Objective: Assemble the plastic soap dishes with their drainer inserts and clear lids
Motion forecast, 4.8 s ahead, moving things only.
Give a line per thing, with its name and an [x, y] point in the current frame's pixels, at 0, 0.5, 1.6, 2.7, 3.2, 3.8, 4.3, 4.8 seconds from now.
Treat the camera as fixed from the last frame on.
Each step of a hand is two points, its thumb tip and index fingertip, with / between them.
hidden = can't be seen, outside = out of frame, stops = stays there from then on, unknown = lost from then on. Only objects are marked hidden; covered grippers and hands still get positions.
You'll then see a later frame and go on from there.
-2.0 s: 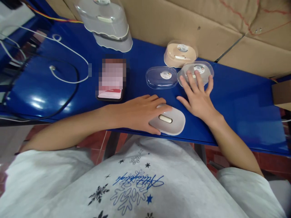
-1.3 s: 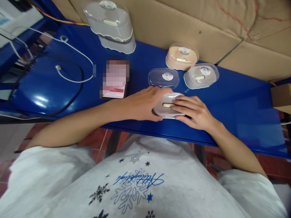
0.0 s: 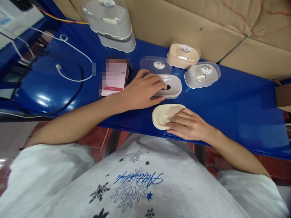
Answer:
larger grey slotted soap dish insert: [165, 87] [164, 87] [173, 100] [167, 99] [167, 101] [168, 99] stops
larger cream soap dish base: [169, 116] [171, 114] [173, 102] [166, 99] [167, 101] [168, 99] stops
larger clear lid with sticker: [155, 66] [155, 66] [155, 66] [165, 73] [168, 97] [169, 95] stops
left hand: [162, 96]/[164, 91] [169, 121]/[159, 110] [164, 110]/[175, 100] [165, 90]/[170, 69] [163, 114]/[176, 91] [164, 114]/[180, 88] [164, 111]/[177, 88] [163, 110]/[178, 86]
right hand: [168, 130]/[166, 127] [183, 101]/[173, 92] [175, 114]/[174, 109] [179, 111]/[174, 105] [176, 112]/[172, 94] [179, 110]/[174, 95] stops

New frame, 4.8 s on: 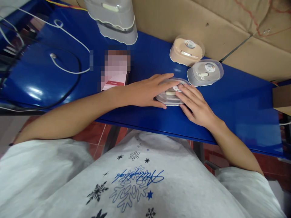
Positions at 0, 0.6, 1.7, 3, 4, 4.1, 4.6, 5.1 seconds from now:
larger grey slotted soap dish insert: [171, 94] [173, 95] [166, 72] [156, 60] stops
larger cream soap dish base: [171, 94] [172, 95] [165, 73] [156, 61] stops
larger clear lid with sticker: [172, 91] [173, 91] [166, 67] [157, 55] stops
smaller grey slotted soap dish insert: [205, 74] [205, 74] [205, 74] [181, 105] [178, 103] [178, 102] [187, 94] [185, 90]
smaller cream soap dish base: [204, 75] [204, 75] [204, 75] [180, 107] hidden hidden [176, 108] [172, 114]
smaller clear lid with sticker: [206, 70] [206, 70] [206, 70] [199, 81] [198, 76] stops
left hand: [165, 108]/[181, 83] [167, 107]/[180, 85] [159, 84]/[172, 63] [168, 113]/[179, 98] [169, 112]/[178, 92] [169, 112]/[178, 92] [166, 115]/[184, 85] [160, 124]/[159, 118]
right hand: [181, 107]/[177, 93] [181, 106]/[176, 94] [185, 103]/[182, 91] [193, 91]/[200, 76] [177, 116]/[173, 102] [177, 115]/[173, 102] [187, 103]/[185, 95] [183, 101]/[183, 95]

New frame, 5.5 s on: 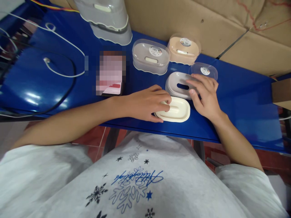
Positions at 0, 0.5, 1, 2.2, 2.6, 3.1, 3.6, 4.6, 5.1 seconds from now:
smaller grey slotted soap dish insert: [181, 86] [181, 86] [183, 93] [176, 103] [175, 105] [175, 99] [174, 98] stops
smaller cream soap dish base: [173, 109] [172, 108] [176, 117] [174, 113] [174, 109] [174, 101] [174, 99] [174, 98] [174, 96]
smaller clear lid with sticker: [203, 73] [202, 73] [189, 74] [189, 74] [189, 74] [189, 74] [189, 74] [175, 93] [175, 93]
left hand: [161, 120]/[163, 112] [162, 120]/[176, 105] [165, 126]/[178, 112] [167, 113]/[180, 105] [167, 114]/[177, 102] [165, 109]/[174, 102] [165, 110]/[175, 101] [166, 106]/[183, 88] [167, 107]/[179, 84]
right hand: [191, 91]/[185, 81] [199, 82]/[195, 73] [190, 96]/[183, 83] [178, 115]/[171, 111] [174, 121]/[167, 113] [174, 113]/[167, 106] [182, 105]/[175, 97] stops

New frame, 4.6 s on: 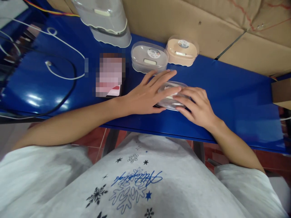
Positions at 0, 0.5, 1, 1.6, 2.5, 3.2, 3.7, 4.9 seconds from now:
larger grey slotted soap dish insert: [150, 61] [150, 61] [150, 61] [150, 61] [150, 61] [150, 61] [159, 79] [166, 100]
larger cream soap dish base: [150, 62] [150, 62] [150, 62] [150, 62] [150, 62] [150, 62] [158, 80] [165, 101]
larger clear lid with sticker: [150, 56] [150, 56] [150, 56] [150, 56] [150, 56] [150, 56] [160, 75] [155, 71]
smaller grey slotted soap dish insert: [173, 98] [173, 97] [173, 96] [173, 96] [173, 95] [182, 85] [194, 79] [194, 80]
smaller cream soap dish base: [172, 99] [172, 98] [172, 97] [173, 97] [172, 96] [183, 87] [193, 81] [193, 81]
smaller clear lid with sticker: [173, 94] [173, 94] [173, 91] [174, 92] [173, 91] [184, 80] [196, 75] [196, 75]
left hand: [165, 107]/[181, 89] [166, 108]/[178, 85] [170, 109]/[177, 80] [170, 108]/[178, 82] [164, 108]/[178, 83] [155, 76]/[163, 54] [163, 90]/[164, 67] [155, 82]/[158, 66]
right hand: [178, 108]/[173, 97] [179, 107]/[174, 99] [176, 109]/[176, 90] [176, 110]/[176, 88] [175, 112]/[173, 89] [185, 99]/[185, 78] [181, 102]/[178, 85] [172, 115]/[165, 108]

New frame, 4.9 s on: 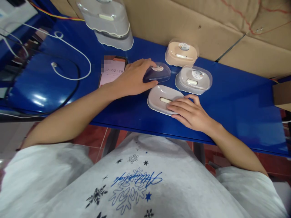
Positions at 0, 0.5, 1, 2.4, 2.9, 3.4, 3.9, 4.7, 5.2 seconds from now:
larger grey slotted soap dish insert: [165, 101] [165, 100] [167, 96] [160, 78] [159, 78] [170, 91] [167, 104] [171, 101] [170, 105]
larger cream soap dish base: [165, 102] [165, 101] [164, 108] [164, 108] [165, 108] [167, 109] [167, 106] [171, 102] [169, 106]
larger clear lid with sticker: [156, 72] [155, 72] [149, 59] [149, 59] [149, 59] [149, 59] [149, 59] [150, 66] [167, 75]
left hand: [155, 83]/[159, 67] [154, 80]/[162, 68] [165, 105]/[173, 84] [166, 90]/[162, 92] [163, 126]/[176, 104] [161, 116]/[185, 99] [159, 115]/[176, 95] [155, 82]/[156, 64] [165, 80]/[165, 71]
right hand: [172, 115]/[165, 108] [175, 113]/[165, 107] [180, 107]/[173, 98] [183, 105]/[178, 105] [177, 96]/[171, 84] [182, 105]/[178, 98] [173, 119]/[169, 113] [181, 110]/[173, 107] [184, 110]/[185, 94]

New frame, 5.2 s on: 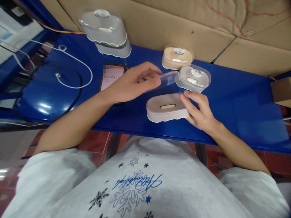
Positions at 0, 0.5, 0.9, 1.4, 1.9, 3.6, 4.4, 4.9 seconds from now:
larger grey slotted soap dish insert: [167, 107] [174, 103] [179, 104] [181, 103] [182, 101] [185, 118] [156, 80] [149, 71]
larger cream soap dish base: [167, 108] [175, 109] [181, 113] [184, 113] [183, 109] [185, 127] [156, 81] [150, 73]
larger clear lid with sticker: [163, 80] [172, 97] [176, 97] [178, 97] [180, 94] [184, 107] [156, 75] [149, 66]
smaller grey slotted soap dish insert: [193, 79] [193, 79] [193, 79] [193, 79] [193, 79] [193, 79] [193, 83] [183, 93]
smaller cream soap dish base: [192, 81] [192, 81] [192, 81] [192, 81] [192, 81] [192, 81] [193, 84] [183, 94]
smaller clear lid with sticker: [194, 75] [194, 75] [194, 75] [194, 75] [194, 75] [194, 75] [195, 79] [184, 88]
left hand: [161, 84]/[161, 76] [169, 121]/[178, 95] [166, 133]/[184, 99] [159, 140]/[188, 107] [168, 126]/[180, 93] [164, 134]/[185, 101] [150, 100]/[158, 77] [155, 95]/[165, 71]
right hand: [182, 111]/[181, 97] [180, 114]/[188, 89] [189, 115]/[199, 90] [195, 109]/[198, 87] [195, 103]/[189, 83] [189, 119]/[194, 92] [189, 93]/[196, 76] [180, 107]/[184, 86]

